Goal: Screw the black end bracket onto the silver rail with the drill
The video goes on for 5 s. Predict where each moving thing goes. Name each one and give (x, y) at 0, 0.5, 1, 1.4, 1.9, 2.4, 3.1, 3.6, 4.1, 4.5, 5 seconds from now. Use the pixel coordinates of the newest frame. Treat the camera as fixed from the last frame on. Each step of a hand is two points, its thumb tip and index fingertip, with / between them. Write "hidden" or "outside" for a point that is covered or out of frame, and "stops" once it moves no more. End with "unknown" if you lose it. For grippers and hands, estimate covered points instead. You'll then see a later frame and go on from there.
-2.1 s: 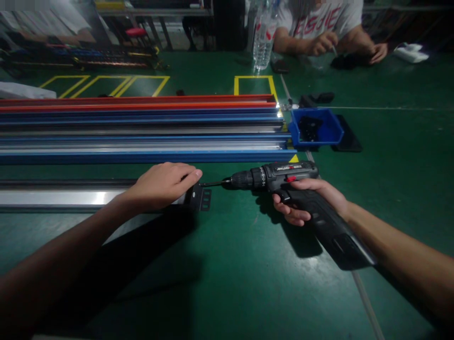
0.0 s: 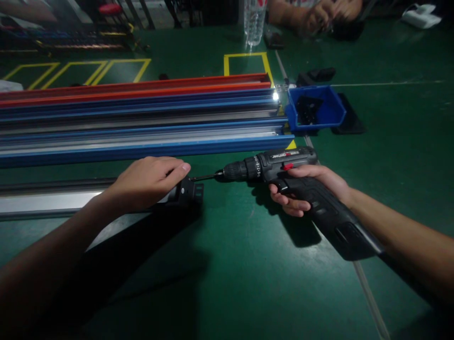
black cordless drill: (297, 184) (298, 185) (298, 186) (300, 189) (298, 194) (299, 196) (300, 197) (300, 198) (300, 197) stops
right hand: (289, 172)/(275, 189) (289, 173)/(274, 190) (288, 173)/(273, 191) (288, 177)/(274, 192) (289, 184)/(276, 199) (289, 186)/(280, 200) (290, 186)/(282, 200) (290, 187)/(277, 200) (288, 185)/(277, 199) stops

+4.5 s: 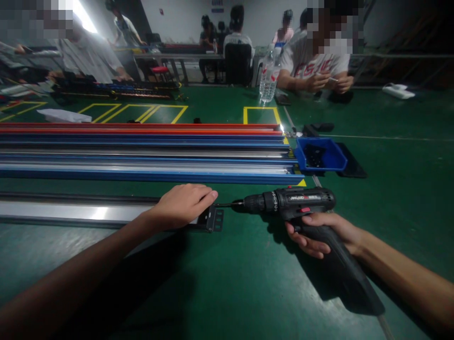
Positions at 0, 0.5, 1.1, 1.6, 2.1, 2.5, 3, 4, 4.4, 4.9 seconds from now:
black cordless drill: (313, 231) (313, 230) (313, 228) (313, 227) (313, 227) (313, 227) (311, 223) stops
right hand: (302, 219)/(291, 232) (302, 218)/(291, 231) (302, 217)/(289, 230) (303, 215)/(290, 229) (303, 214)/(290, 228) (303, 215)/(290, 228) (304, 212)/(292, 227) stops

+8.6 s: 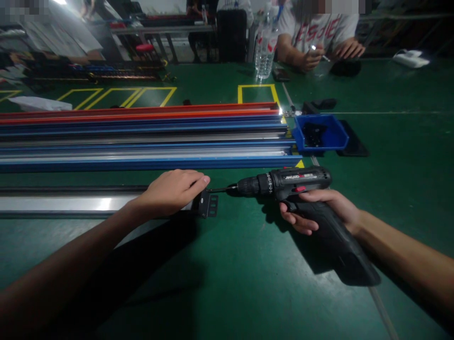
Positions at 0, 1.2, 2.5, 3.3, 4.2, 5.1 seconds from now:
right hand: (300, 195)/(283, 209) (300, 203)/(290, 216) (300, 203)/(291, 217) (299, 199)/(287, 213) (298, 197)/(286, 212) (300, 197)/(284, 211)

